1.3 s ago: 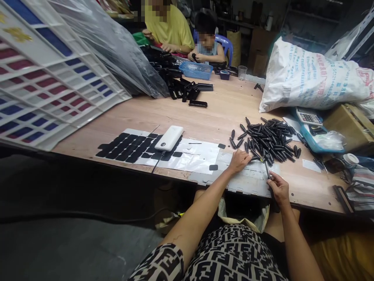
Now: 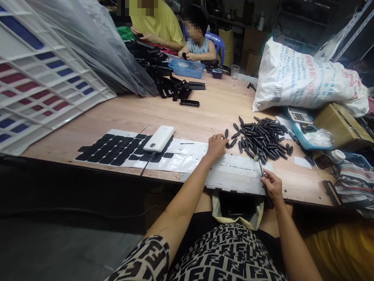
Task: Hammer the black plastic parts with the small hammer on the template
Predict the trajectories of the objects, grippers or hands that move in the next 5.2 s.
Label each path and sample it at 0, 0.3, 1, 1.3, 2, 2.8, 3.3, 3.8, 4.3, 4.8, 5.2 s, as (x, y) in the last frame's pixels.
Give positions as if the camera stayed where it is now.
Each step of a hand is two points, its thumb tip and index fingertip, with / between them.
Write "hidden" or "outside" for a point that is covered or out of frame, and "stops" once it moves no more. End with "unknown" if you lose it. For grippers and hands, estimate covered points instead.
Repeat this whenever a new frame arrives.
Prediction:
black tapered plastic part: (227, 144) (229, 152) (246, 162) (246, 162) (245, 161) (250, 195) hidden hidden hidden hidden hidden
black tapered plastic part: hidden hidden hidden hidden hidden hidden (249, 153) (247, 162) (246, 161) stops
left hand: (223, 147)/(230, 141) (230, 154)/(230, 154) (246, 165)/(246, 162) (246, 164)/(246, 161) (246, 164)/(247, 161) (249, 195)/(246, 193) (248, 156)/(251, 152) (247, 164)/(247, 160) (245, 163)/(244, 160) stops

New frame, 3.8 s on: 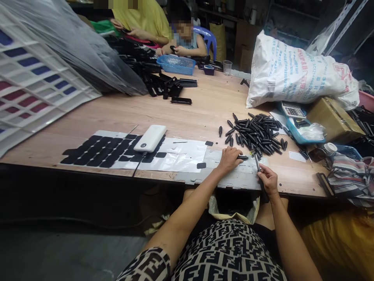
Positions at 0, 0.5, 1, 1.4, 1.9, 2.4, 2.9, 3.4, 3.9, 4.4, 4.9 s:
small hammer: (258, 165) (255, 165) (251, 164) (256, 164) (256, 163) (256, 164) (256, 165) (255, 164) (251, 164) (247, 165) (255, 163)
black tapered plastic part: (243, 158) (241, 157) (240, 156) (240, 156) (242, 155) (237, 172) hidden hidden hidden hidden hidden
black tapered plastic part: (231, 141) (231, 141) (231, 141) (231, 141) (231, 141) (231, 141) (232, 145) (241, 156) (240, 155) (238, 155) (242, 156)
left hand: (242, 160)/(242, 156) (240, 159)/(240, 156) (240, 159)/(239, 156) (240, 158)/(239, 155) (240, 154)/(240, 156) (243, 177)/(242, 171) (233, 148)/(230, 148) (238, 157)/(238, 155) stops
right hand: (258, 172)/(257, 165) (256, 173)/(255, 165) (252, 173)/(250, 165) (255, 171)/(255, 164) (257, 171)/(256, 164) (256, 172)/(255, 164) (257, 172)/(255, 164) (256, 173)/(255, 165) (253, 173)/(253, 164) (249, 174)/(247, 165) (256, 170)/(255, 163)

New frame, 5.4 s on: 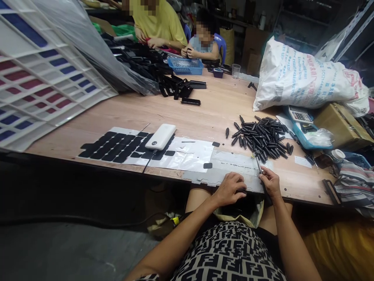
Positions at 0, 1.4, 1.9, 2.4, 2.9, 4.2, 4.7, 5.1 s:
black tapered plastic part: hidden (239, 150) (249, 153) (246, 156) (247, 156) (246, 186) hidden hidden
black tapered plastic part: hidden (240, 141) (240, 141) (240, 141) (240, 141) (240, 141) (240, 141) (242, 150)
left hand: (245, 196)/(245, 190) (242, 155)/(242, 153) (253, 155)/(247, 154) (245, 157)/(244, 155) (246, 157)/(247, 155) (246, 189)/(246, 185) (238, 146)/(244, 142) (242, 151)/(241, 149)

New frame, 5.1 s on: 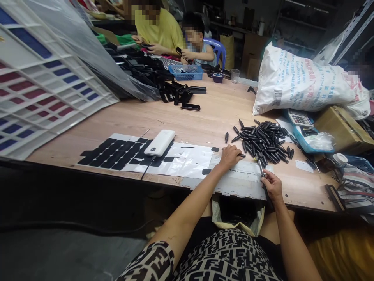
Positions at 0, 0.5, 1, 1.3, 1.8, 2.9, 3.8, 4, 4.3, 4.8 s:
small hammer: (261, 169) (261, 171) (257, 170) (255, 169) (252, 168) (256, 166) (259, 168) (257, 168) (256, 170) (251, 171)
black tapered plastic part: (226, 137) (226, 137) (226, 137) (226, 137) (226, 137) (226, 137) (246, 162) (247, 161) (246, 160) (243, 160)
left hand: (241, 156)/(241, 154) (242, 163)/(244, 160) (244, 161)/(245, 159) (244, 161)/(246, 159) (243, 161)/(245, 159) (231, 143)/(230, 142) (244, 162)/(245, 160) stops
right hand: (262, 178)/(262, 170) (262, 179)/(261, 171) (258, 179)/(258, 170) (256, 178)/(256, 170) (253, 178)/(253, 169) (257, 175)/(256, 167) (259, 174)/(259, 166) (258, 175)/(257, 168) (257, 179)/(256, 171) (252, 180)/(252, 171)

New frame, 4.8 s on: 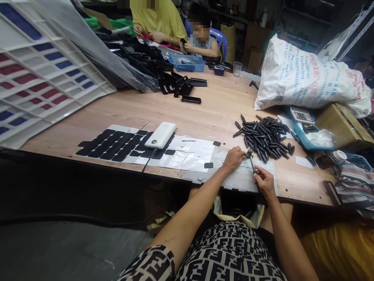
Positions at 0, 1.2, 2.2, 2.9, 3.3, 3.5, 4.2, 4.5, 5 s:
small hammer: (253, 165) (262, 166) (263, 167) (260, 168) (258, 167) (255, 167) (278, 168) stops
black tapered plastic part: (245, 155) (245, 189) hidden hidden hidden hidden hidden hidden hidden
black tapered plastic part: hidden hidden (243, 148) (248, 158) (248, 157) (246, 157) (248, 158) (248, 158) (248, 198)
left hand: (245, 156)/(247, 155) (250, 195)/(248, 193) (243, 150)/(242, 149) (245, 158)/(248, 157) (246, 158)/(248, 157) (246, 158)/(248, 157) (246, 159)/(248, 158) (246, 157)/(247, 158) (244, 202)/(247, 197)
right hand: (254, 174)/(254, 166) (262, 174)/(262, 166) (263, 174)/(263, 167) (261, 176)/(260, 168) (259, 176)/(258, 168) (256, 176)/(255, 167) (275, 176)/(278, 169) (278, 173)/(284, 169) (274, 174)/(276, 170)

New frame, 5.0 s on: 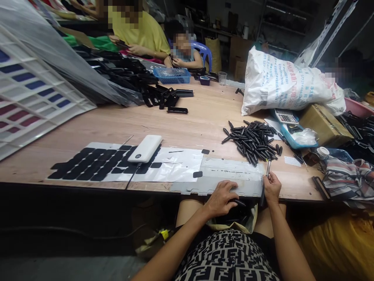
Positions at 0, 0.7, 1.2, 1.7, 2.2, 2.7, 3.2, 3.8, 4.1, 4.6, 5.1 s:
small hammer: (268, 170) (267, 170) (268, 169) (268, 169) (267, 170) (267, 169) (247, 172) (244, 172) (242, 173) (255, 168) (253, 169)
black tapered plastic part: hidden (255, 161) (243, 168) (240, 159) (234, 157) (234, 166) (236, 163) (234, 163) (233, 162) (236, 166) (239, 195)
left hand: (235, 207)/(238, 202) (256, 168)/(257, 167) (247, 170)/(245, 168) (240, 155)/(241, 157) (237, 157)/(237, 157) (234, 168)/(233, 164) (235, 166)/(236, 164) (234, 165)/(236, 163) (235, 165)/(236, 164) (234, 167)/(236, 165) (243, 201)/(244, 196)
right hand: (263, 175)/(265, 171) (262, 175)/(264, 171) (264, 175)/(266, 171) (263, 175)/(265, 171) (263, 175)/(265, 171) (263, 176)/(265, 171) (248, 181)/(247, 171) (247, 180)/(244, 169) (243, 179)/(240, 169) (254, 173)/(255, 165) (251, 176)/(252, 167)

